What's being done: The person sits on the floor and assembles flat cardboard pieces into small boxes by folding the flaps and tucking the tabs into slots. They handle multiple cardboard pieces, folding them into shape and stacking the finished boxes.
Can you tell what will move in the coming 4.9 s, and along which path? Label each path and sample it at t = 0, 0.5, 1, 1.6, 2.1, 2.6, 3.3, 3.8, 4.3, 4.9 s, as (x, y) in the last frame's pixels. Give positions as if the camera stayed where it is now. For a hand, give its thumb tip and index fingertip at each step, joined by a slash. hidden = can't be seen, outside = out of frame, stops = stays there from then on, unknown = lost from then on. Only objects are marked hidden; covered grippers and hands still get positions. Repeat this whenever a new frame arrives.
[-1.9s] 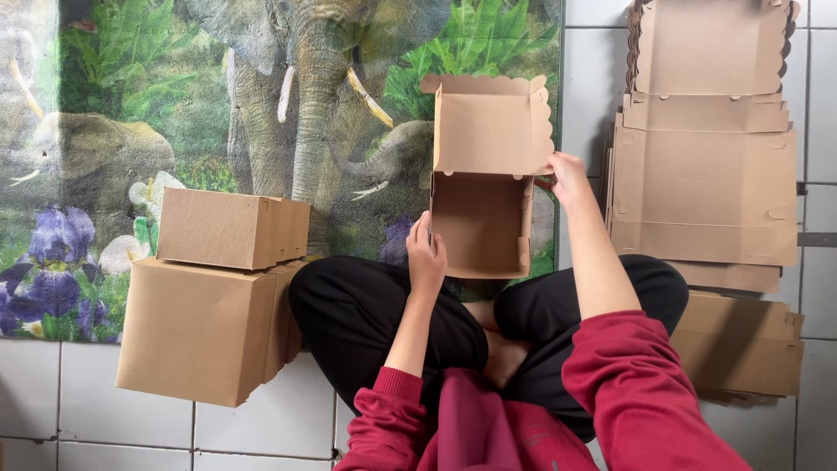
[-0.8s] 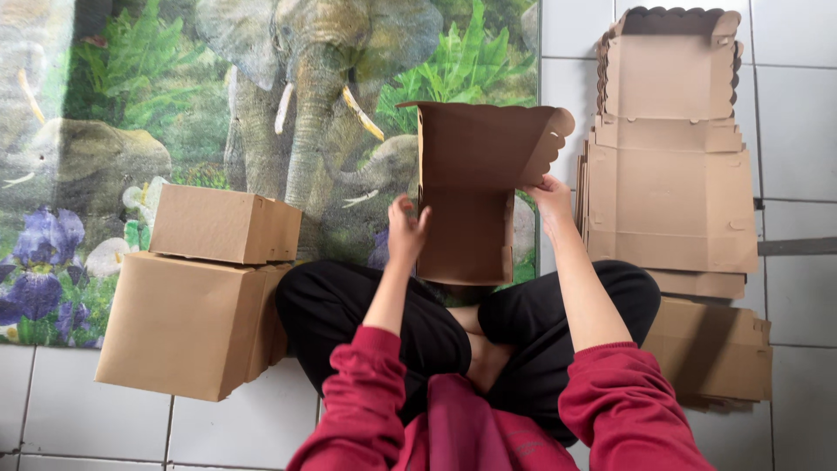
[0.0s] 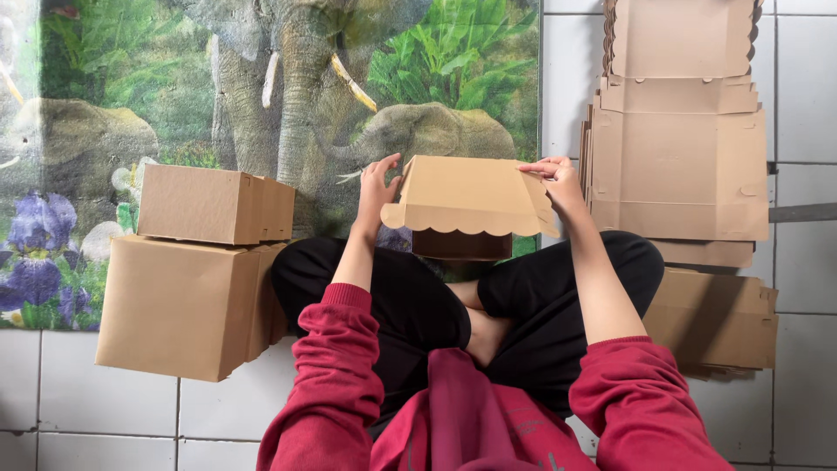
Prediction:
brown cardboard box with scalloped lid: (467, 204) (461, 208) (455, 202) (458, 179) (462, 176) (469, 170) (472, 169) (474, 166) (474, 168) (473, 174)
left hand: (399, 180)/(398, 155) (395, 206)/(385, 204) (398, 223)/(383, 208) (430, 247)/(431, 234) (447, 250)/(446, 239) (455, 250)/(464, 238) (454, 241)/(459, 238) (455, 237)/(456, 234) (458, 240)/(460, 240) (461, 243)/(460, 241)
right hand: (525, 175)/(522, 163) (493, 248)/(492, 228) (468, 278)/(478, 245) (490, 244)/(512, 218) (453, 256)/(464, 239) (466, 247)/(474, 235) (471, 245)/(480, 239) (475, 241)/(484, 240) (478, 240)/(487, 240) (474, 247)/(479, 242)

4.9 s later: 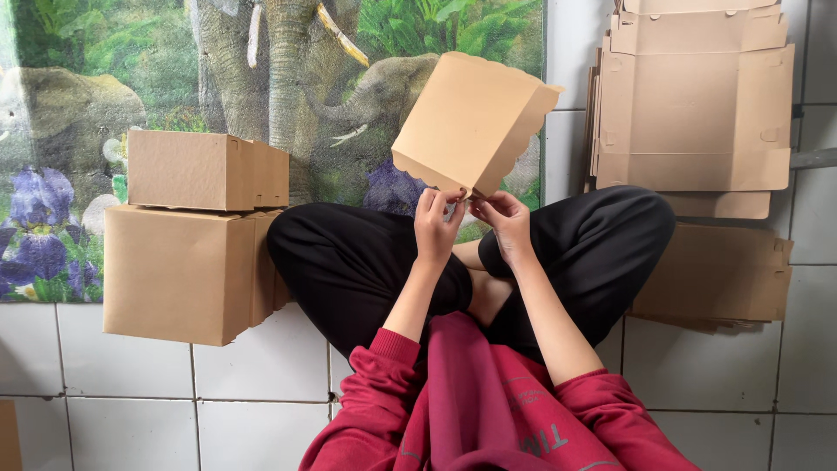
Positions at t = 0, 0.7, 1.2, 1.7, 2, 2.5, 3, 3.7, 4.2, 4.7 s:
left hand: (461, 199)/(460, 196) (463, 192)/(457, 192) (460, 192)/(456, 190) (473, 190)/(468, 190) (471, 191)/(467, 191) (478, 197)/(471, 194) (473, 200)/(469, 193) (466, 196)/(467, 192) (472, 196)/(468, 189) (463, 196)/(449, 171)
right hand: (475, 203)/(480, 198) (472, 196)/(478, 190) (471, 199)/(473, 192) (485, 194)/(487, 189) (483, 197)/(487, 193) (484, 194)/(488, 189) (479, 197)/(483, 190) (482, 193)/(482, 192) (478, 186)/(477, 188) (475, 182)/(471, 183)

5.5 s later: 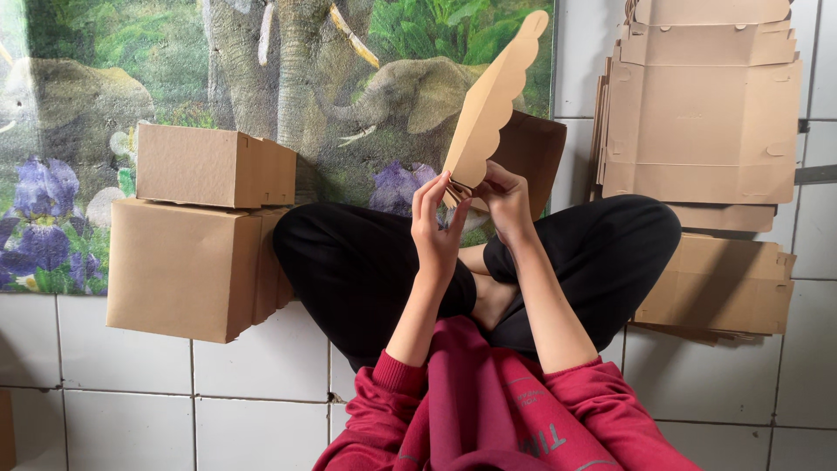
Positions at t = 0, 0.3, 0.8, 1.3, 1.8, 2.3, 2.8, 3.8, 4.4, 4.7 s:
brown cardboard box with scalloped lid: (504, 135) (502, 135) (500, 135) (470, 143) (466, 141) (469, 136) (471, 135) (490, 129) stops
left hand: (469, 198)/(447, 176) (462, 194)/(441, 174) (463, 194)/(440, 175) (401, 203)/(391, 202) (391, 202)/(388, 199) (409, 202)/(407, 195) (411, 190)/(388, 172) (470, 212)/(446, 173) (460, 212)/(444, 171) (461, 210)/(448, 170)
right hand: (464, 178)/(460, 180) (457, 183)/(455, 177) (454, 175)/(454, 173) (401, 195)/(396, 190) (401, 193)/(393, 185) (404, 186)/(398, 181) (414, 183)/(418, 173) (461, 180)/(460, 183) (446, 190)/(467, 176) (447, 184)/(465, 178)

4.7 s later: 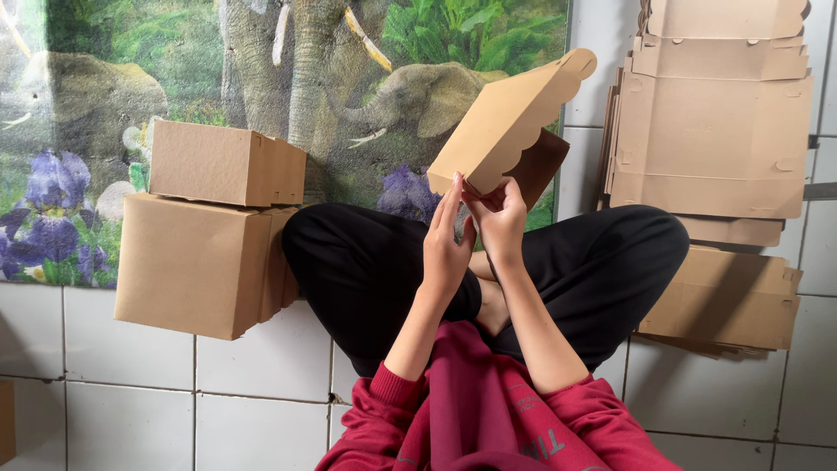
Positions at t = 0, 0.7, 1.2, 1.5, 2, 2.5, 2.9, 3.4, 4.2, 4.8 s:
brown cardboard box with scalloped lid: (505, 135) (506, 137) (502, 141) (502, 144) (493, 152) (481, 161) (481, 156) (457, 154) (447, 164) (447, 164)
left hand: (470, 218)/(459, 178) (458, 214)/(463, 177) (467, 216)/(470, 209) (455, 208)/(458, 207) (447, 204)/(447, 199) (411, 191)/(413, 185) (404, 160)/(408, 151) (474, 232)/(474, 221) (463, 217)/(454, 217) (466, 218)/(463, 221)
right hand: (458, 191)/(476, 186) (455, 200)/(479, 179) (462, 205)/(477, 202) (456, 203)/(472, 200) (586, 171)/(574, 167) (567, 162)/(569, 158) (559, 188)/(565, 182) (501, 216)/(507, 202) (493, 208)/(493, 206) (488, 220)/(490, 215)

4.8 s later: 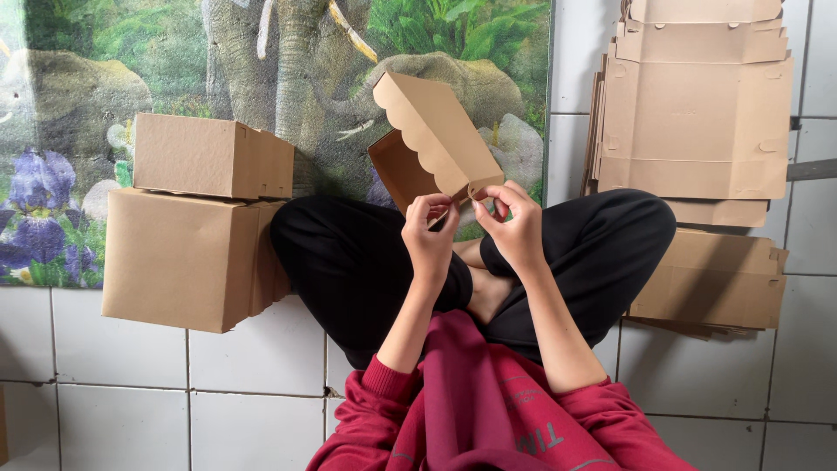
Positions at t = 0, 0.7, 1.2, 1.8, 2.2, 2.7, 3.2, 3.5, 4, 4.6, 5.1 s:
brown cardboard box with scalloped lid: (433, 148) (439, 145) (439, 142) (438, 144) (435, 142) (437, 142) (441, 138) (442, 139) (445, 137) (487, 151) (484, 153)
left hand: (454, 202)/(450, 204) (459, 204)/(457, 205) (457, 204)/(455, 206) (464, 207)/(460, 208) (465, 206)/(461, 207) (472, 208)/(469, 207) (485, 204)/(470, 194) (489, 198)/(476, 202) (473, 191)/(467, 202) (490, 215)/(489, 218) (454, 202)/(433, 200)
right hand: (476, 203)/(478, 198) (480, 203)/(482, 197) (478, 206)/(482, 199) (480, 207)/(484, 206) (475, 206)/(482, 202) (485, 206)/(489, 201) (482, 206)/(483, 197) (481, 214)/(480, 204) (479, 223)/(483, 224) (506, 229)/(530, 177) (494, 215)/(510, 176)

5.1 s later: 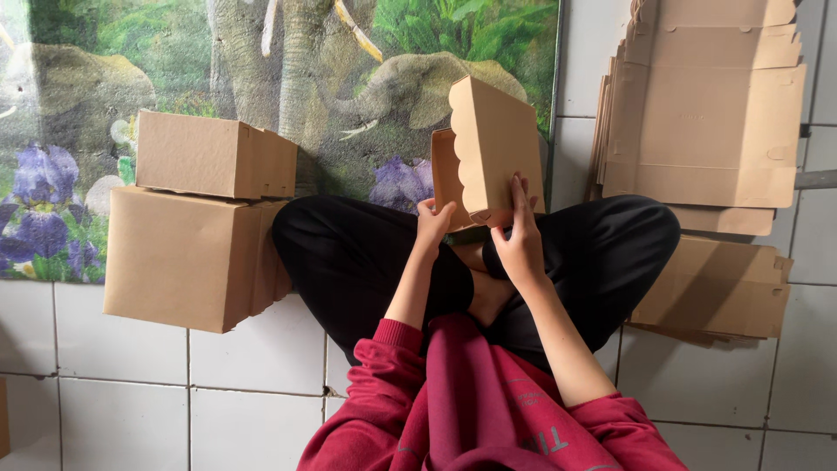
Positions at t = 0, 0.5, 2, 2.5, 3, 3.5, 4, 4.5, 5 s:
brown cardboard box with scalloped lid: (488, 156) (485, 163) (499, 140) (510, 143) (493, 138) (481, 151) (479, 142) stops
left hand: (456, 204)/(435, 201) (460, 206)/(445, 174) (496, 209)/(491, 175) (515, 210)/(509, 175) (502, 207)/(469, 160) (417, 170)/(421, 163) (451, 114)/(445, 82) (469, 119)/(456, 79) (467, 120)/(452, 81)
right hand: (496, 219)/(513, 181) (484, 229)/(470, 185) (511, 214)/(544, 170) (518, 214)/(534, 182) (494, 217)/(535, 174) (445, 230)/(435, 188) (459, 98)/(450, 69) (472, 107)/(476, 80) (452, 178)/(460, 147)

